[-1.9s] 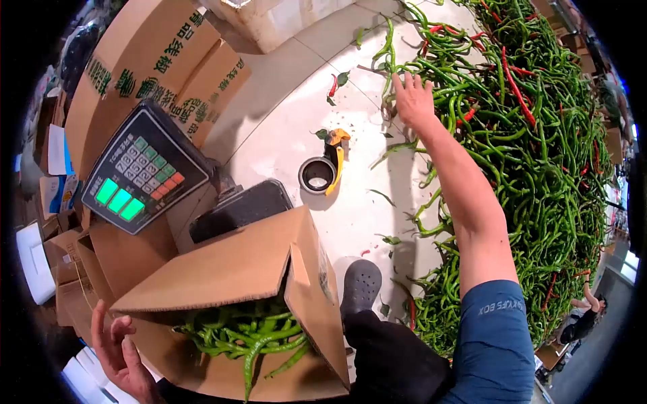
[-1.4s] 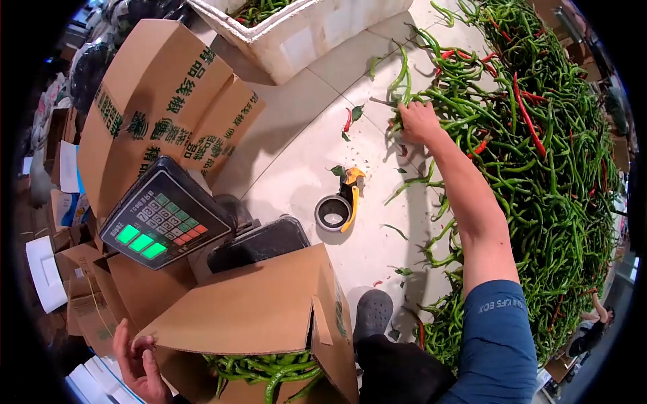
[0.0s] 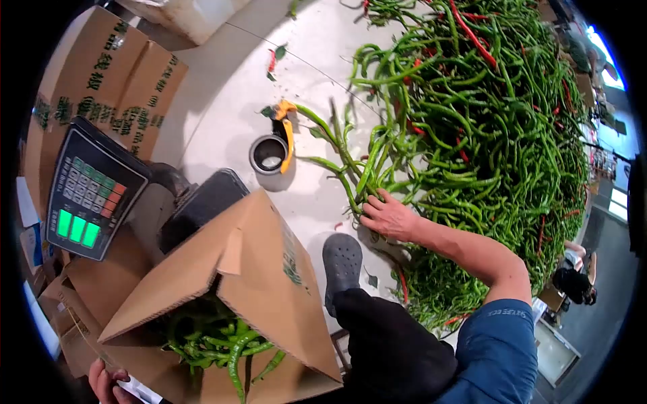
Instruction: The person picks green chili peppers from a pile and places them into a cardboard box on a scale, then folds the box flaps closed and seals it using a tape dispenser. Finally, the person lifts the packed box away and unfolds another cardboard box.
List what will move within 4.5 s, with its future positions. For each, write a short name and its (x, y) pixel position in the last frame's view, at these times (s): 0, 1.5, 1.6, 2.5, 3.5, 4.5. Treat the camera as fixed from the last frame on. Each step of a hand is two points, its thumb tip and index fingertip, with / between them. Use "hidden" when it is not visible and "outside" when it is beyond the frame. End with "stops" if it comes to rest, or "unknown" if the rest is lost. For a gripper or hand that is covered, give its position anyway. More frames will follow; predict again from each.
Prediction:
bunch of thin green chili peppers: (369, 172) (374, 244) (374, 244) (374, 244) (369, 210) (385, 213)
left hand: (110, 383)/(98, 365) outside outside outside outside/(183, 400) outside/(187, 396)
right hand: (376, 225)/(370, 217) (308, 112)/(301, 99) outside (315, 124)/(320, 122) (359, 198)/(373, 190) (369, 187)/(366, 182)

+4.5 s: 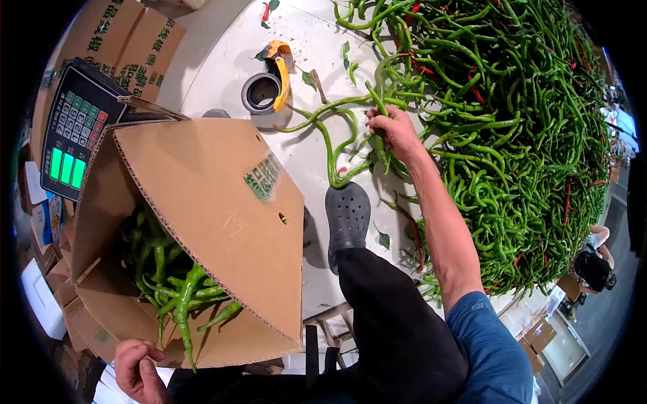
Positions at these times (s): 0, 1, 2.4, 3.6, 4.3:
bunch of thin green chili peppers: (378, 121) (325, 119) hidden hidden hidden
small bunch of green chili peppers: hidden hidden (361, 113) (413, 88) (417, 105)
right hand: (371, 119)/(367, 116) (311, 122)/(322, 120) (374, 129)/(375, 127) (416, 107)/(406, 95) (407, 136)/(406, 126)

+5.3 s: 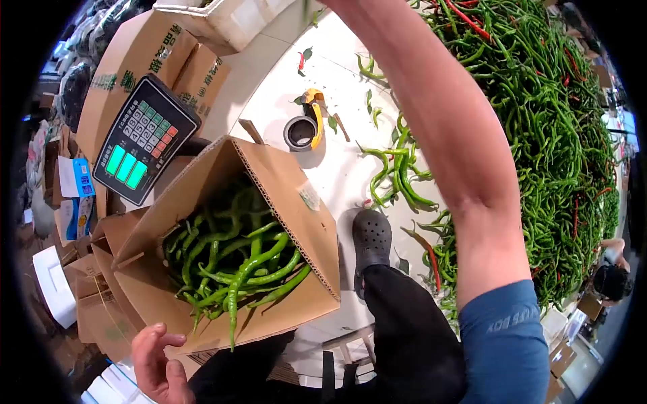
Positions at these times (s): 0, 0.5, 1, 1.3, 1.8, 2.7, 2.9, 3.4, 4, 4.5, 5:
handful of thick green chili peppers: (396, 170) (396, 170) (395, 165) (372, 192) (413, 181) (436, 174) (440, 179) (430, 172) (413, 165) (521, 76) (214, 223)
left hand: (172, 361)/(152, 328) (153, 356)/(140, 324) (157, 353)/(147, 324) (161, 349)/(150, 320) (164, 346)/(157, 319) (174, 344)/(167, 320) (173, 346)/(165, 323) (175, 349)/(169, 323) (191, 353)/(182, 326) (124, 371)/(101, 337) unknown
right hand: outside (394, 167)/(395, 165) (374, 169)/(381, 171) (371, 196)/(378, 196) (406, 181)/(415, 173) (432, 189)/(426, 178) (444, 184)/(430, 166) (437, 167)/(422, 156) (408, 193)/(407, 177) (459, 282)/(398, 160) (160, 267)/(134, 216)

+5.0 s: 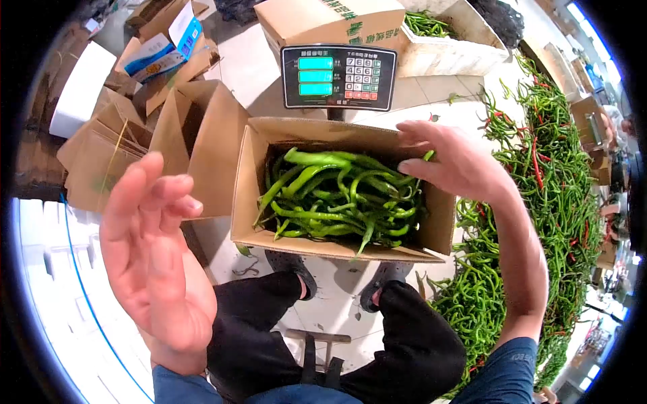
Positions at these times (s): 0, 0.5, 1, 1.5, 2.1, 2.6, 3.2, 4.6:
left hand: (142, 243)/(130, 160) (247, 264)/(247, 214) (381, 245)/(399, 198) (349, 208)/(369, 169) (374, 230)/(405, 189) (393, 244)/(433, 189) (325, 276)/(334, 230) (344, 263)/(358, 233)
right hand: (407, 170)/(401, 129) (366, 388)/(365, 357) (353, 374)/(355, 352) (372, 374)/(368, 356) (376, 379)/(377, 360) (373, 372)/(378, 359) (451, 238)/(455, 229) (477, 198)/(478, 201)

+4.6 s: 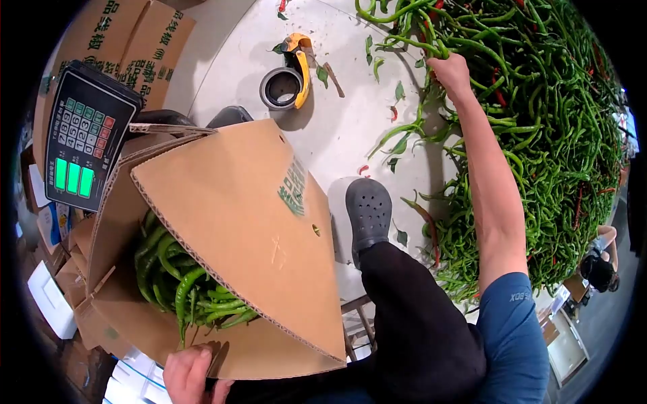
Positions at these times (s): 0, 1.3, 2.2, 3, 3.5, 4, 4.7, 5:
handful of long curved green chili peppers: hidden hidden (399, 35) (404, 96) (416, 104) (464, 135) (516, 154) (211, 338)
long red chili pepper: hidden (497, 73) (437, 6) (418, 51) stops
left hand: (226, 376)/(207, 350) (246, 374)/(231, 349) (191, 364)/(180, 339) (210, 375)/(196, 354) (214, 378)/(202, 357) (229, 381)/(219, 363) outside outside
right hand: (430, 57)/(434, 58) (249, 188)/(254, 75) (411, 35)/(410, 17) (425, 98)/(418, 83) (434, 99)/(429, 83) (499, 151)/(495, 135) (573, 308)/(590, 286) unknown

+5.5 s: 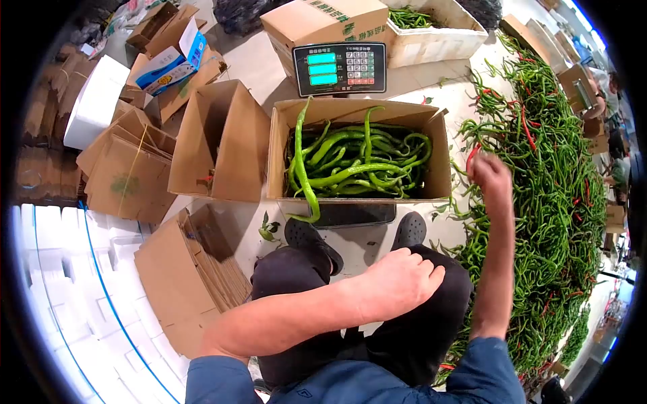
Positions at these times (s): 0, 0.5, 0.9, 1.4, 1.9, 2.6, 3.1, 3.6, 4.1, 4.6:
bunch of light green chili peppers: hidden hidden hidden hidden (477, 148) (478, 147) (475, 168) (488, 187) (500, 181) (493, 181)
left hand: (419, 288)/(437, 270) (293, 194)/(311, 184) (317, 182)/(328, 174) (394, 203)/(407, 178) (382, 199)/(394, 176) (376, 182)/(381, 168) (366, 189)/(371, 172) (357, 196)/(369, 181) (368, 196)/(376, 184) (360, 196)/(370, 182)
right hand: (475, 166)/(470, 165) (408, 285)/(410, 279) (409, 286)/(410, 280) (403, 291)/(404, 292) (436, 231)/(435, 233) (457, 188)/(456, 186) (438, 205)/(442, 204) (464, 210)/(465, 219) (470, 214)/(471, 213) (455, 215)/(452, 214)

